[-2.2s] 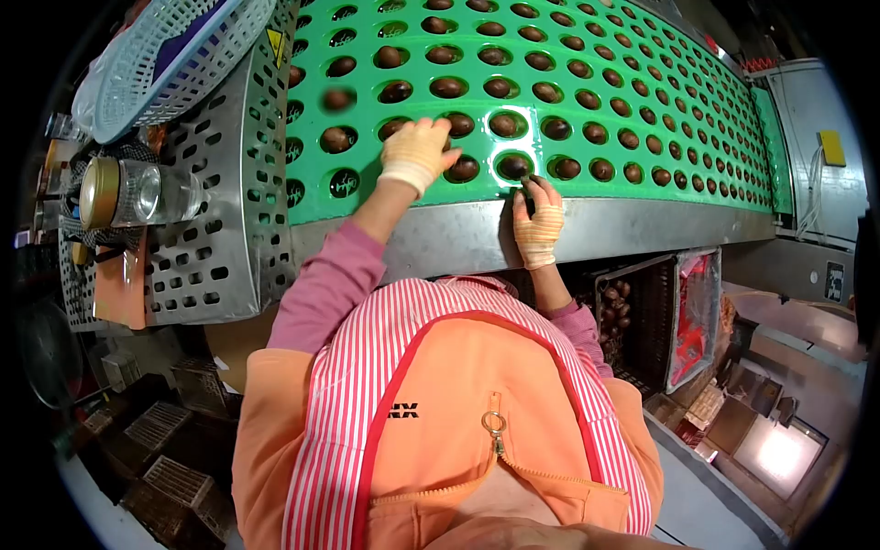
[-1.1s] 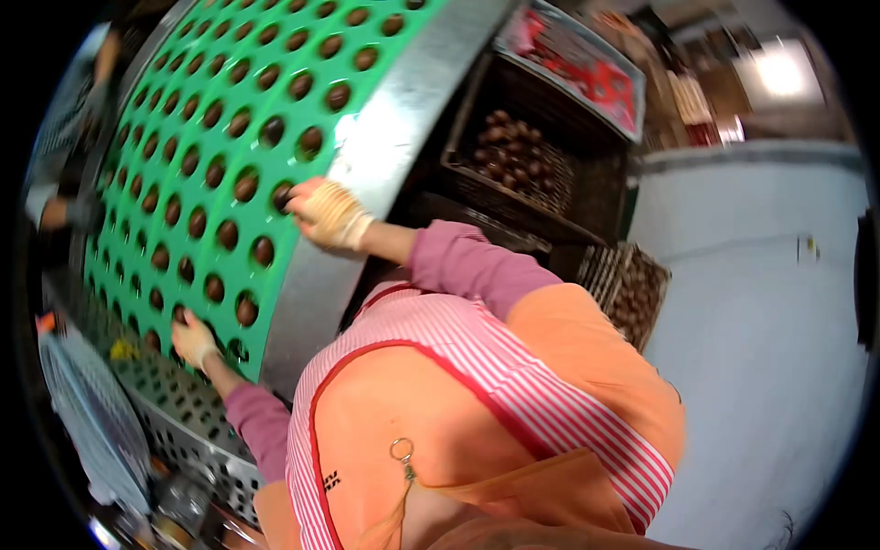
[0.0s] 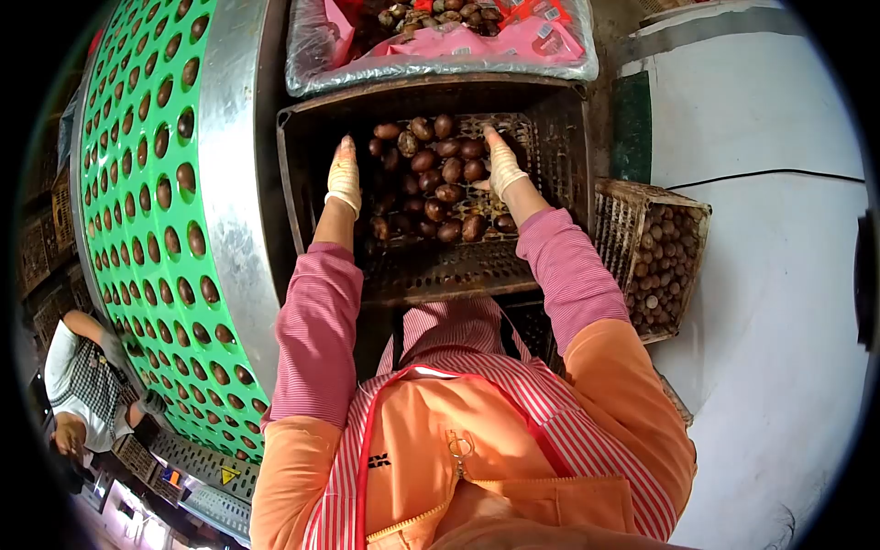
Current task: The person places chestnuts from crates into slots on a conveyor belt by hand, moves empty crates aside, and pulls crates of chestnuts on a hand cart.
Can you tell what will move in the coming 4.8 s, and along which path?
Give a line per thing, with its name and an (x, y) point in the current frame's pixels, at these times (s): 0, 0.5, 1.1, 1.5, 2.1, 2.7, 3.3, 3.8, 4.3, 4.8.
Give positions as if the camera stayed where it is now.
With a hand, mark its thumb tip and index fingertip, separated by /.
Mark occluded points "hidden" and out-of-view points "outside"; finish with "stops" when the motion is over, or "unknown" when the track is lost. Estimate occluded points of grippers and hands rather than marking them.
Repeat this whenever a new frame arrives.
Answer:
first handful of brown chestnuts: (429, 154) (412, 146) (403, 146) (395, 178) (249, 420) (255, 458) (271, 464) (297, 465) (309, 473) hidden
left hand: (348, 134)/(347, 140) (359, 126)/(376, 139) (389, 133)/(389, 127) (373, 183)/(364, 161) (246, 422)/(234, 411) (255, 469)/(255, 459) (271, 480)/(276, 472) (291, 484)/(295, 478) (300, 489)/(301, 485) (295, 466)/(284, 466)
right hand: (484, 122)/(485, 137) (440, 111)/(441, 123) (400, 121)/(395, 134) (387, 157)/(382, 159) (229, 425)/(238, 412) (244, 467)/(254, 453) (249, 468)/(256, 453) (282, 473)/(271, 460) (300, 455)/(294, 470) (273, 442)/(260, 445)

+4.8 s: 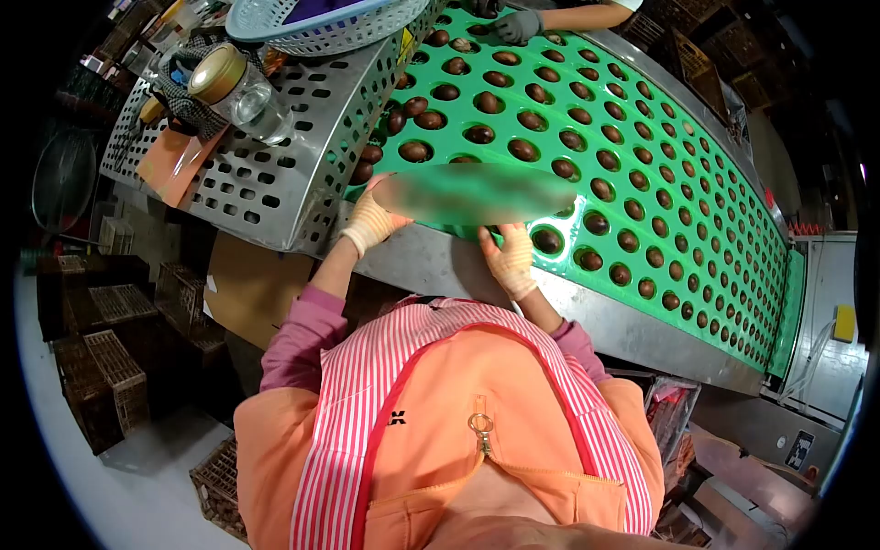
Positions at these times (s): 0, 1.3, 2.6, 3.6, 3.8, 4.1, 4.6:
left hand: (415, 215)/(408, 183) (440, 143)/(437, 119) (430, 89)/(432, 66) (422, 127)/(437, 106) (445, 165)/(464, 145) (536, 164)/(546, 139) (570, 256)/(577, 256)
right hand: (482, 232)/(488, 209) (533, 266)/(539, 256) (536, 266)/(544, 256) (537, 266)/(544, 259) (536, 265)/(544, 258) (538, 266)/(545, 259) (543, 271)/(552, 261)

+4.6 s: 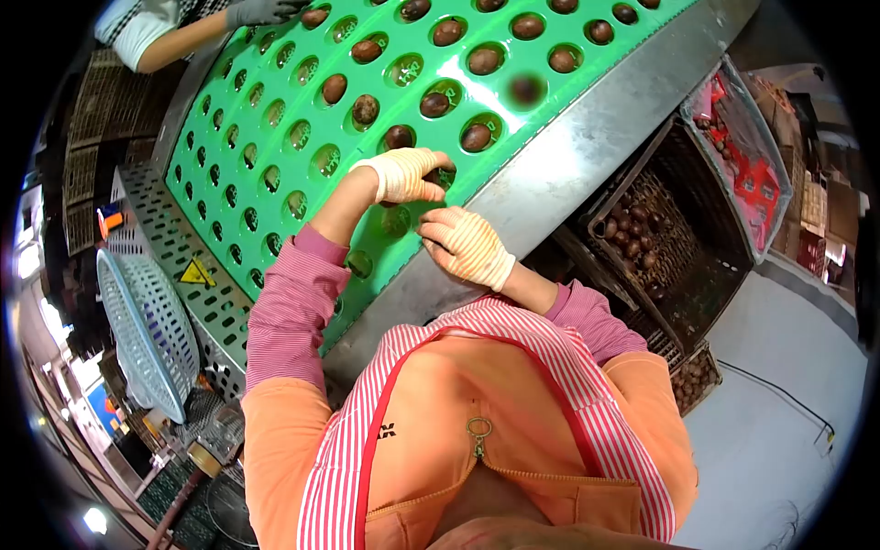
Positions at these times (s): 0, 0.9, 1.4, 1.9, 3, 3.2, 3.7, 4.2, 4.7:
second handful of brown chestnuts: hidden hidden (622, 234) (622, 234) (630, 241) (633, 241) (623, 233) (701, 228) (457, 196)
left hand: (437, 189)/(446, 168) (400, 89)/(392, 77) (432, 118)/(432, 114) (680, 209)/(670, 196) (641, 215)/(618, 208) (641, 243)/(626, 214) (624, 249)/(608, 204) (688, 251)/(688, 189) (474, 233)/(429, 142)
right hand: (433, 244)/(423, 232) (506, 183)/(505, 169) (502, 189)/(506, 180) (678, 222)/(672, 222) (654, 233)/(629, 237) (655, 227)/(628, 233) (641, 216)/(623, 219) (714, 212)/(686, 201) (458, 166)/(432, 167)

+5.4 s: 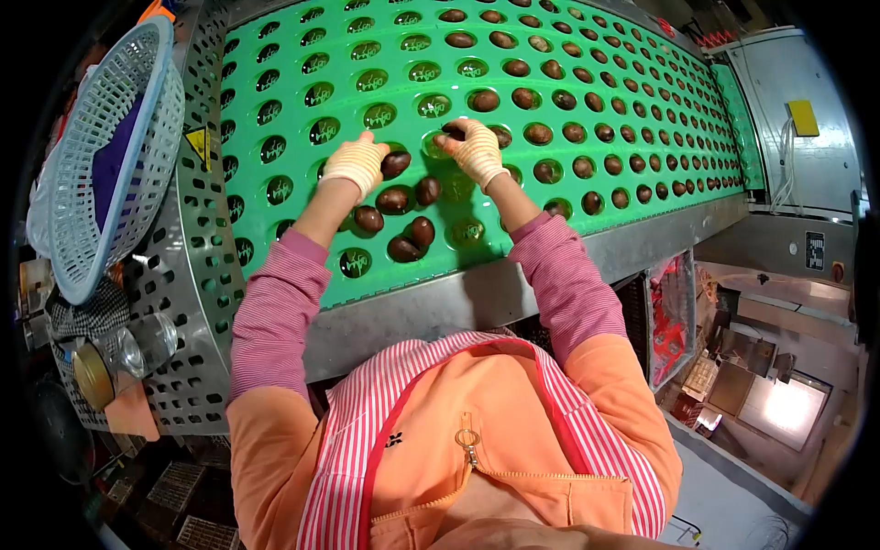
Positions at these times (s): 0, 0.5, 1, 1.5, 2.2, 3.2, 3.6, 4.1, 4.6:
third handful of brown chestnuts: hidden hidden hidden hidden (593, 333) (586, 335) (586, 336) (632, 347) (473, 292)
left hand: (372, 177)/(383, 153) (401, 97)/(390, 85) (448, 149)/(451, 125) (467, 196)/(475, 187) (432, 94)/(428, 75) (571, 331)/(585, 327) (571, 332)/(584, 330) (633, 355)/(631, 337) (494, 307)/(475, 253)
right hand: (436, 139)/(446, 129) (417, 189)/(418, 169) (467, 243)/(446, 222) (515, 283)/(518, 266) (602, 393)/(605, 389) (558, 388)/(562, 376) (558, 381)/(563, 368) (578, 330)/(586, 327) (601, 330)/(605, 327)

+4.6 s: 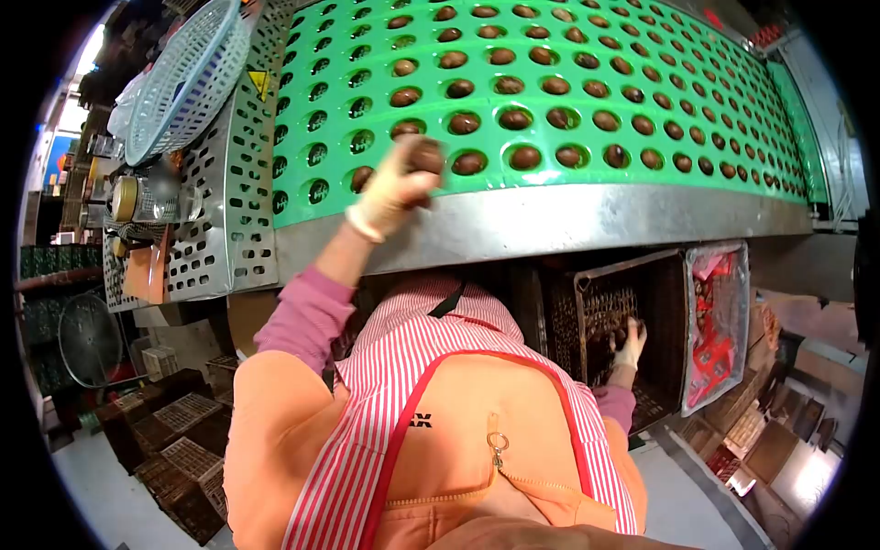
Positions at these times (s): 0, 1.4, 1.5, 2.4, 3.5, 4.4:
third handful of brown chestnuts: (421, 165) (310, 90) (304, 92) hidden hidden hidden
small handful of brown chestnuts: hidden hidden hidden (639, 377) (637, 277) (278, 133)
left hand: (436, 176)/(438, 143) (306, 70)/(309, 68) (293, 77)/(294, 73) (424, 131)/(402, 102) (625, 279)/(619, 249) (312, 138)/(304, 119)
right hand: (631, 318)/(639, 319) (349, 87)/(333, 82) (352, 80)/(339, 70) (631, 322)/(635, 316) (621, 294)/(643, 264) (486, 255)/(489, 235)

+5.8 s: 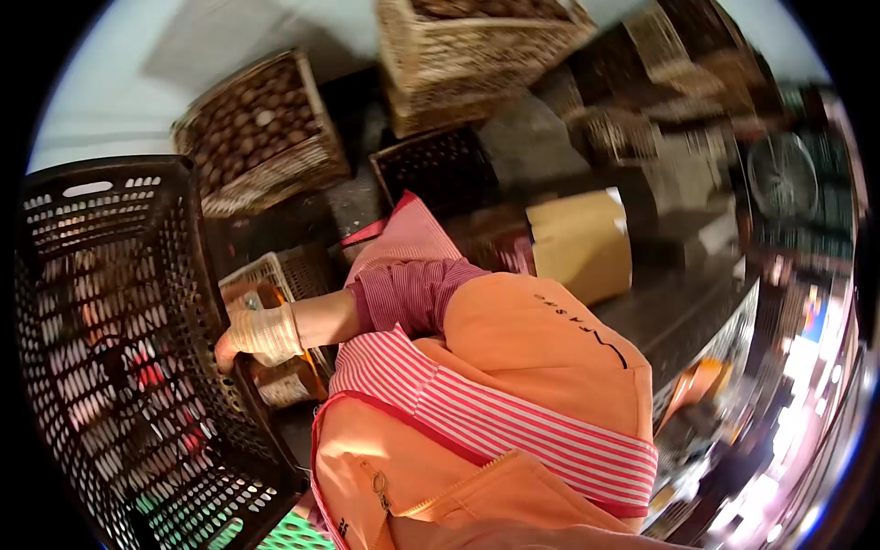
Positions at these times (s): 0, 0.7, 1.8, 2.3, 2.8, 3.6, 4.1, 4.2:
dark brown plastic crate: (137, 357) (406, 94) (731, 104) (678, 122) (657, 116) (680, 181) hidden hidden
left hand: (220, 446)/(210, 432) (192, 175)/(211, 145) (730, 88)/(721, 78) (651, 104)/(642, 88) (625, 101)/(621, 88) (489, 173)/(479, 166) (318, 251)/(311, 249) (332, 236)/(331, 224)
right hand: (253, 367)/(228, 368) (530, 212)/(523, 220) (738, 305)/(748, 315) (702, 347)/(721, 360) (698, 353)/(716, 368) (699, 344)/(718, 355) stops

